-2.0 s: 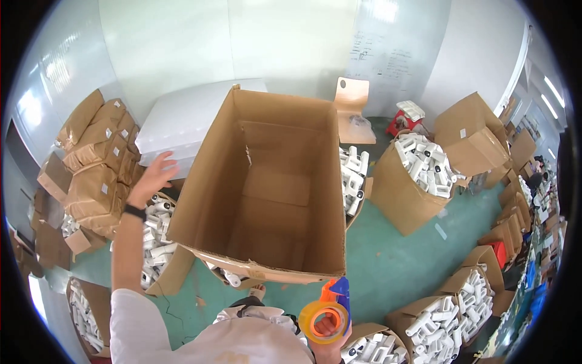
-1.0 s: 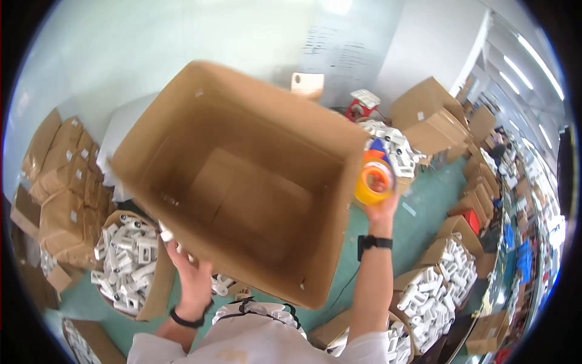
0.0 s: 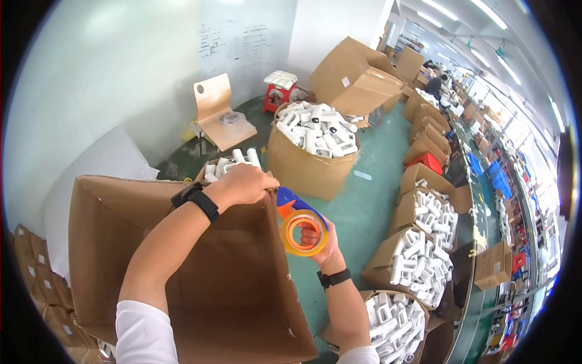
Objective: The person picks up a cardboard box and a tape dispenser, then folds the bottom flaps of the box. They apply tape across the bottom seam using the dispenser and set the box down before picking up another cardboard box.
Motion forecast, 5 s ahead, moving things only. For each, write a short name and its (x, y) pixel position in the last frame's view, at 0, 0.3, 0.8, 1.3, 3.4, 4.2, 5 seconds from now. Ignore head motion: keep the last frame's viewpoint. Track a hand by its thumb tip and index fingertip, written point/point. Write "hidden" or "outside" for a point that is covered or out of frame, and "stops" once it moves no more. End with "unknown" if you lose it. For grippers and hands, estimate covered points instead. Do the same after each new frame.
large empty cardboard box: (186, 268) (185, 268) (203, 258) (203, 255) (178, 258) (209, 238) (192, 223)
blue and orange tape dispenser: (301, 224) (303, 229) (331, 357) (349, 339) (318, 227) (311, 217) (265, 298)
left hand: (266, 198)/(276, 186) (267, 190)/(266, 186) (258, 168)/(257, 165) (256, 168)/(255, 165) (125, 348)/(134, 351) (292, 175)/(311, 165) (279, 133)/(279, 135)
right hand: (317, 211)/(306, 221) (324, 218)/(313, 226) (351, 341)/(339, 348) (364, 329)/(359, 341) (331, 230)/(316, 218) (328, 217)/(321, 217) (296, 291)/(275, 300)

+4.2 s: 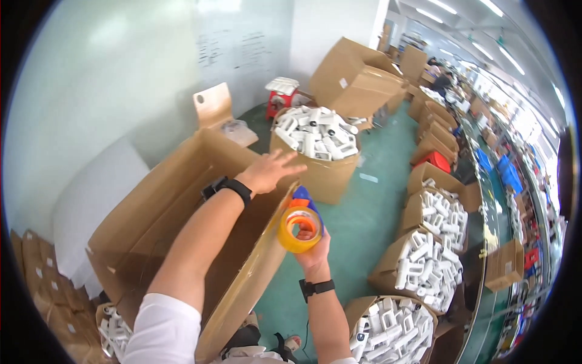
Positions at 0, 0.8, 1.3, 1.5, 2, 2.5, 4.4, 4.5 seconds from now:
large empty cardboard box: (195, 241) (183, 227) (169, 234) (170, 238) (174, 243) (179, 245) (188, 247) (190, 248)
blue and orange tape dispenser: (301, 222) (246, 304) (241, 265) (259, 248) (259, 249) (259, 252) (247, 360) (246, 361)
left hand: (279, 178)/(298, 167) (268, 136)/(268, 138) (202, 134)/(211, 105) (166, 228)/(174, 191) (221, 342)/(211, 335) (228, 305)/(209, 286) (244, 328)/(246, 318) (245, 328)/(248, 318)
right hand: (319, 221)/(311, 221) (279, 299)/(256, 307) (264, 257)/(252, 261) (277, 242)/(267, 243) (280, 244)/(269, 243) (283, 245)/(271, 246) (273, 359)/outside (273, 360)/outside

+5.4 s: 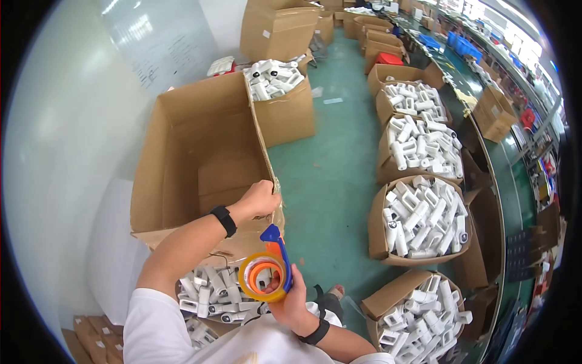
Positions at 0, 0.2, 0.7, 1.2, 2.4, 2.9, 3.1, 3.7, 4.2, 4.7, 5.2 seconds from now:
large empty cardboard box: (205, 164) (210, 165) (201, 171) (204, 169) (258, 165) (271, 160) (249, 163) (213, 169) (220, 166) (211, 161) (225, 115)
blue and orange tape dispenser: (267, 268) (258, 278) (243, 261) (237, 287) (444, 280) (481, 262) (498, 247) (509, 225) (511, 217) stops
left hand: (277, 195)/(270, 197) (279, 195)/(273, 196) (271, 217)/(268, 198) (267, 214)/(272, 203) (239, 227)/(231, 221) (235, 216)/(227, 212) unknown
right hand: (295, 265)/(280, 275) (287, 274)/(270, 283) (269, 253)/(254, 260) (235, 271)/(242, 270) (439, 283)/(437, 283) (472, 267)/(472, 271) (491, 249)/(491, 252) (506, 231)/(511, 228) (484, 207)/(488, 205) (341, 174)/(339, 173) (277, 133)/(277, 126)

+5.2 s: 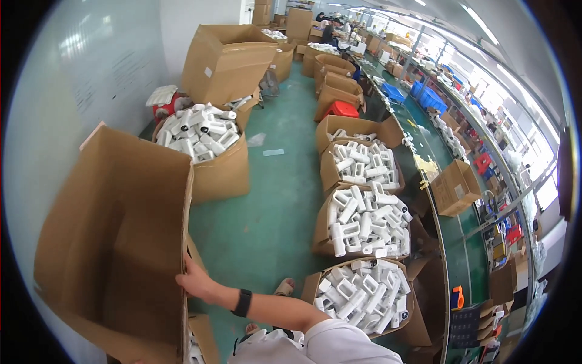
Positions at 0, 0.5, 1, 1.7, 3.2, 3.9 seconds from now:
large empty cardboard box: (118, 246) (222, 118) (331, 80) (356, 68) (341, 57) (334, 38)
left hand: (138, 360)/(119, 346) (160, 291)/(150, 281) (269, 135)/(265, 124) (338, 77)/(336, 82) (302, 70)/(301, 74) (299, 62)/(298, 64)
right hand: (178, 277)/(181, 253) (287, 194)/(289, 161) (356, 112)/(361, 105) (380, 77)/(382, 75) (344, 50)/(352, 50) (324, 38)/(328, 40)

